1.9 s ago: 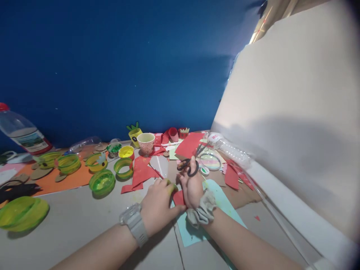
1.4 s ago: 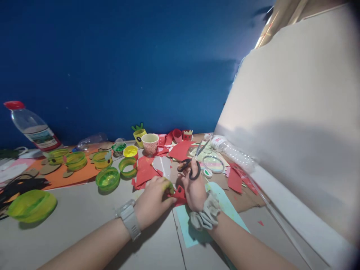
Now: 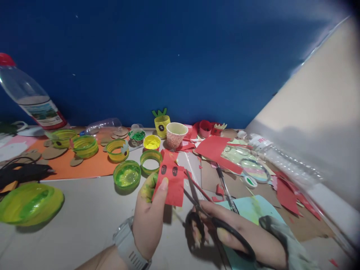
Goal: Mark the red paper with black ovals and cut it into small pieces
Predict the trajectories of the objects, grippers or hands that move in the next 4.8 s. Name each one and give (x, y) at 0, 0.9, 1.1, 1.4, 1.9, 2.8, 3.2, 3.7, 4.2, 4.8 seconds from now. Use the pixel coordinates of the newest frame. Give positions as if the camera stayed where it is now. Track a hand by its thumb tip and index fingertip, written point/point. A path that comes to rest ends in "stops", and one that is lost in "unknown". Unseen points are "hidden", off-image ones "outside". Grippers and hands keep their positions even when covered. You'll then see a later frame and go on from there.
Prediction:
black-handled scissors: (200, 212) (199, 214) (197, 214) (198, 214) (197, 214) (196, 212) (220, 182) (196, 217) (198, 215) (198, 219)
small red paper with black ovals: (170, 182) (176, 183) (175, 185) (173, 188) (173, 185) (170, 182) (169, 176) (174, 183) (184, 192) (183, 192)
left hand: (165, 178)/(168, 176) (177, 184)/(183, 186) (174, 185)/(181, 194) (172, 187)/(178, 199) (173, 183)/(179, 193) (167, 181)/(175, 201) (165, 177)/(171, 200) (173, 183)/(181, 197) (183, 191)/(191, 188) (182, 188)/(184, 184)
right hand: (214, 228)/(200, 226) (213, 237)/(203, 229) (214, 241)/(201, 232) (211, 240)/(201, 231) (207, 238)/(203, 224) (194, 242)/(193, 220) (212, 188)/(204, 197) (200, 255)/(190, 246) (198, 256)/(201, 241) (208, 248)/(202, 244)

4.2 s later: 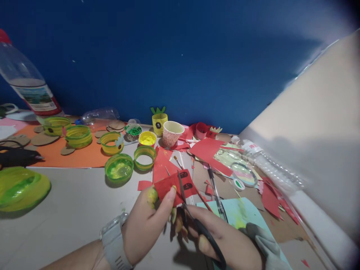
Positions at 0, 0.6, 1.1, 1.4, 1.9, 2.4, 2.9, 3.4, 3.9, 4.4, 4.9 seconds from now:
left hand: (174, 186)/(182, 185) (173, 183)/(176, 181) (171, 181)/(179, 189) (171, 180)/(181, 189) (172, 179)/(178, 190) (172, 180)/(177, 180) (171, 181)/(174, 193) (168, 180)/(165, 207) (168, 179)/(165, 205) (167, 178)/(165, 204) (170, 181)/(167, 207)
right hand: (182, 248)/(187, 235) (192, 239)/(187, 239) (187, 230)/(187, 238) (186, 227)/(186, 237) stops

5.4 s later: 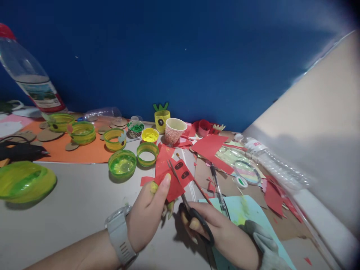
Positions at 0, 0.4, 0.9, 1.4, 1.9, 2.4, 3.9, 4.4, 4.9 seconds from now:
black-handled scissors: (186, 203) (186, 203) (186, 203) (186, 204) (185, 203) (185, 203) (186, 200) (186, 201) (186, 193)
left hand: (170, 176)/(167, 209) (172, 176)/(170, 205) (169, 177)/(165, 208) (170, 173)/(165, 206) (174, 178)/(170, 211) (169, 173)/(165, 203) (172, 174)/(180, 184) (173, 176)/(172, 193) (174, 173)/(174, 186)
right hand: (188, 220)/(192, 232) (185, 216)/(192, 233) (185, 216)/(192, 231) (184, 217)/(193, 232) (182, 214)/(192, 232) (181, 215)/(193, 231) (185, 210)/(189, 226) (184, 210)/(189, 227) (182, 198)/(189, 218)

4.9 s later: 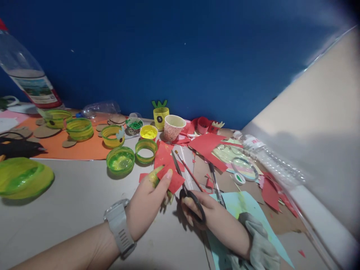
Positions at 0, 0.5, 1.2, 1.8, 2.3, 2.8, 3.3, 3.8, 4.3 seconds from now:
black-handled scissors: (184, 189) (211, 177) (185, 197) (184, 199) (183, 199) stops
small red paper with black ovals: (174, 180) (178, 186) (165, 176) stops
left hand: (172, 170)/(172, 182) (183, 182)/(182, 194) (171, 170)/(171, 181) (170, 172)/(168, 190) (171, 172)/(173, 187) (169, 173)/(171, 188) (170, 170)/(174, 182) (172, 171)/(176, 171) (170, 172)/(176, 174)
right hand: (180, 194)/(187, 213) (188, 187)/(194, 193) (188, 206)/(186, 223) (188, 216)/(180, 226) (186, 215)/(183, 227) (186, 214)/(182, 226) (184, 213)/(184, 226) stops

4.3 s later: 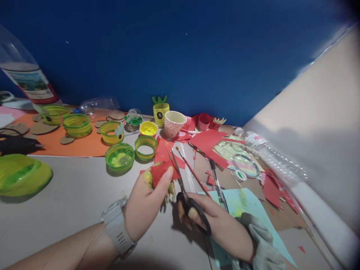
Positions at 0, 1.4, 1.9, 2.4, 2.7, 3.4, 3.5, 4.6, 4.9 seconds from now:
left hand: (170, 168)/(177, 171) (167, 165)/(174, 170) (168, 166)/(175, 174) (169, 165)/(177, 174) (167, 166)/(176, 168) (171, 166)/(179, 166) (171, 166)/(180, 167) (172, 165)/(181, 166) (172, 166)/(180, 164)

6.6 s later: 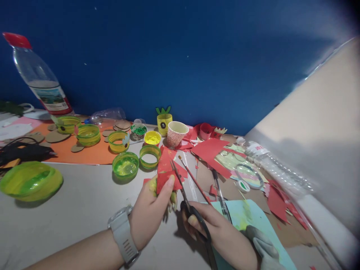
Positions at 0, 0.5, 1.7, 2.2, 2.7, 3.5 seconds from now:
black-handled scissors: (186, 201) (187, 201) (209, 183) (209, 187) (212, 182) (205, 190)
small red paper with black ovals: (167, 181) (167, 180) (183, 191) (185, 189) (190, 202) (184, 212)
left hand: (173, 175)/(179, 185) (172, 175)/(176, 189) (186, 183)/(184, 205) (186, 187)/(181, 193) (189, 193)/(184, 208) (187, 190)/(183, 201)
right hand: (186, 213)/(191, 229) (180, 210)/(193, 229) (192, 195)/(192, 198) (187, 200)/(192, 202) (195, 189)/(196, 196) (185, 207)/(195, 210)

